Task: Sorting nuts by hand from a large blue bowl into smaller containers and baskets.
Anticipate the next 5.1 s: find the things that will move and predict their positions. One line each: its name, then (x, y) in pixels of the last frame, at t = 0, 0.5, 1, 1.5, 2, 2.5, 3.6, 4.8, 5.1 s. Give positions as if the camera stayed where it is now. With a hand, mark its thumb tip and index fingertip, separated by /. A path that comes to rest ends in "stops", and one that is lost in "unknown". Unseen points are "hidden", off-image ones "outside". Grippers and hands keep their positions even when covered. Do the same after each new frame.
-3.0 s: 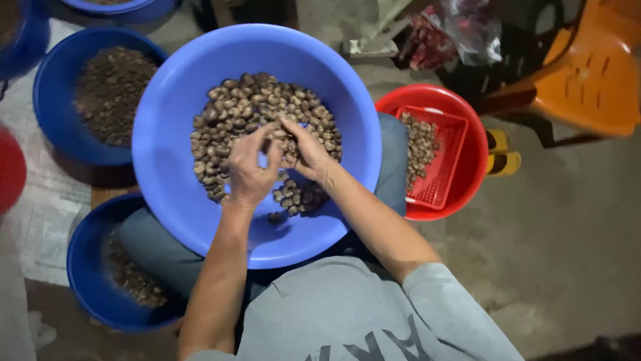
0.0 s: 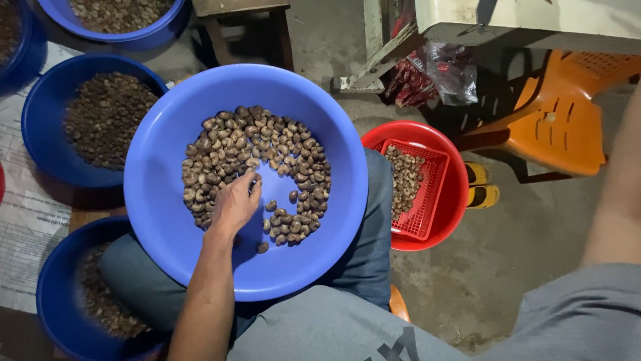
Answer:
left hand: (257, 185)/(258, 182) (257, 186)/(259, 183) (242, 182)/(235, 170) (245, 179)/(236, 171) (255, 190)/(249, 185) (245, 173)/(246, 169) (255, 179)/(247, 171) (254, 182)/(244, 176) (255, 180)/(248, 177)

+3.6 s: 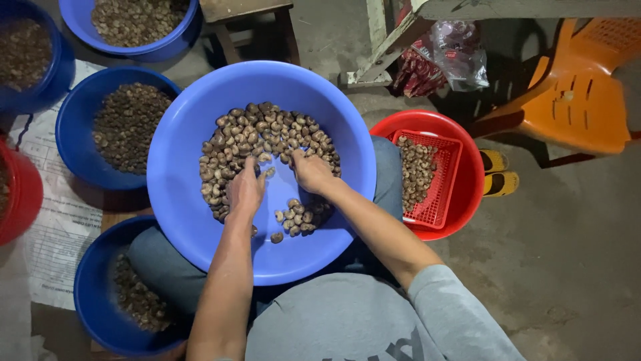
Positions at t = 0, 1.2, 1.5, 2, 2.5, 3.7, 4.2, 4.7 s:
left hand: (264, 176)/(256, 168) (264, 179)/(254, 174) (264, 177)/(257, 174) (254, 157)/(253, 160) (279, 185)/(275, 179) (297, 211)/(292, 205) (294, 211)/(289, 208) (292, 216)/(291, 206)
right hand: (293, 166)/(298, 163) (307, 171)/(309, 160) (308, 172)/(306, 161) (292, 179)/(300, 163) (287, 162)/(296, 163) (305, 174)/(308, 167) (289, 144)/(291, 152) (287, 157)/(286, 156)

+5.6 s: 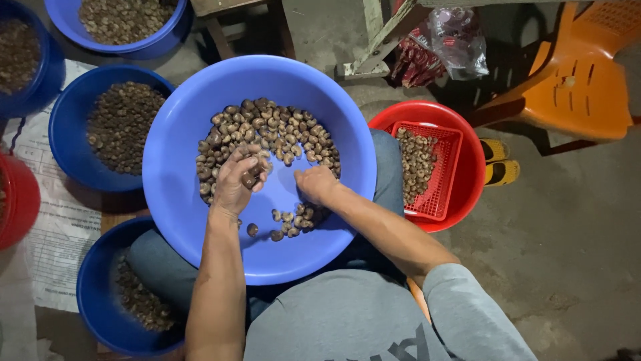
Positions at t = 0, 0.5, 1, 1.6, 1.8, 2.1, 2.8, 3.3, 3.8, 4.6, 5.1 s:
handful of brown nuts: hidden hidden hidden (298, 173) (291, 172) (281, 179) (282, 161) (420, 149) (420, 180) hidden hidden
left hand: (256, 156)/(256, 151) (269, 166)/(266, 165) (254, 177)/(244, 173) (260, 176)/(245, 170) (267, 156)/(260, 154) (278, 160)/(275, 156) (243, 167)/(239, 163) (243, 185)/(241, 176) (236, 186)/(237, 181) (221, 154)/(231, 163) (251, 192)/(245, 188)
right hand: (304, 187)/(300, 175) (302, 193)/(302, 177) (285, 172)/(292, 179) (285, 154)/(287, 165) (282, 142)/(279, 164) (280, 143)/(265, 159) (281, 132)/(270, 146) (437, 125)/(420, 132) (434, 161)/(433, 166) (287, 216)/(274, 198) (280, 221)/(273, 213)

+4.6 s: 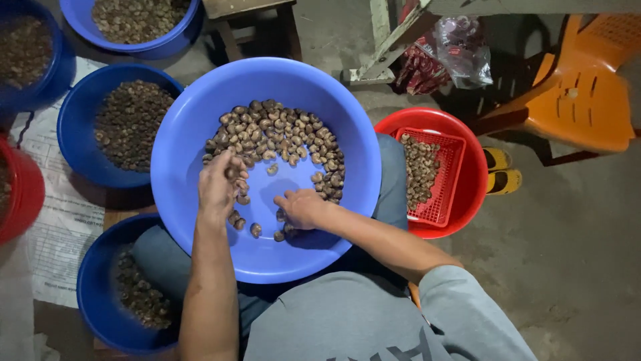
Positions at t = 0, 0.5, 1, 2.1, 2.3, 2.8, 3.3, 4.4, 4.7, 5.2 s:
handful of brown nuts: (235, 175) hidden hidden (245, 181) (247, 183) hidden hidden hidden hidden hidden
left hand: (227, 153)/(237, 162) (255, 192)/(249, 188) (244, 202)/(240, 193) (249, 165)/(253, 171) (252, 163)/(252, 174) (258, 179)/(258, 180) (253, 197)/(246, 195) (229, 192)/(223, 182) (229, 194)/(228, 186) (235, 215)/(236, 203)
right hand: (289, 217)/(277, 199) (283, 221)/(276, 214) (279, 225)/(276, 219) (283, 237)/(279, 217) (282, 239)/(275, 220) (286, 240)/(280, 227) (277, 245)/(280, 233) (273, 176)/(283, 189) (305, 201)/(296, 188) (308, 207)/(306, 201)

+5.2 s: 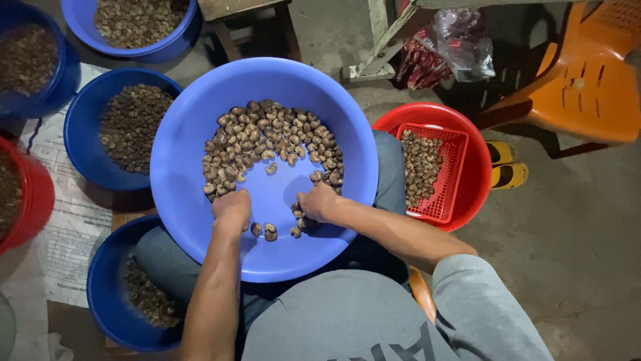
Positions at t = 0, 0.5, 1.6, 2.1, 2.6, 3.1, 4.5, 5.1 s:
handful of brown nuts: hidden hidden (252, 184) hidden hidden hidden hidden (257, 201)
left hand: (240, 216)/(240, 204) (258, 216)/(252, 217) (258, 167)/(259, 172) (280, 213)/(277, 210) (288, 227)/(287, 214) (279, 228)/(273, 220) (262, 225)/(256, 228) (275, 192)/(274, 195)
right hand: (312, 207)/(309, 201) (314, 207)/(311, 201) (307, 226)/(301, 210) (304, 235)/(301, 217) (305, 235)/(302, 223) (284, 207)/(281, 207) (299, 222)/(291, 212) (301, 213)/(300, 208)

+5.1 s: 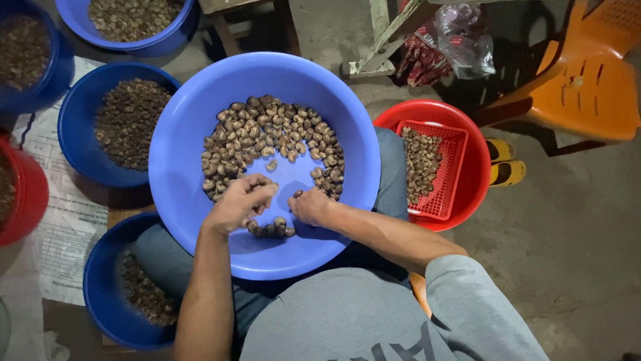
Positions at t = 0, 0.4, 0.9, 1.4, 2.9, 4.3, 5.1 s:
handful of brown nuts: (255, 198) (250, 189) (243, 181) (283, 190) hidden hidden hidden
left hand: (274, 189)/(272, 192) (249, 170)/(258, 176) (238, 158)/(246, 165) (280, 160)/(285, 165) (301, 190)/(300, 185) (313, 222)/(311, 216) (306, 218)/(301, 217)
right hand: (299, 209)/(299, 204) (303, 206)/(302, 202) (266, 203)/(272, 206) (277, 160)/(274, 179) (347, 159)/(346, 147) (325, 191)/(322, 190) (329, 195)/(325, 190)

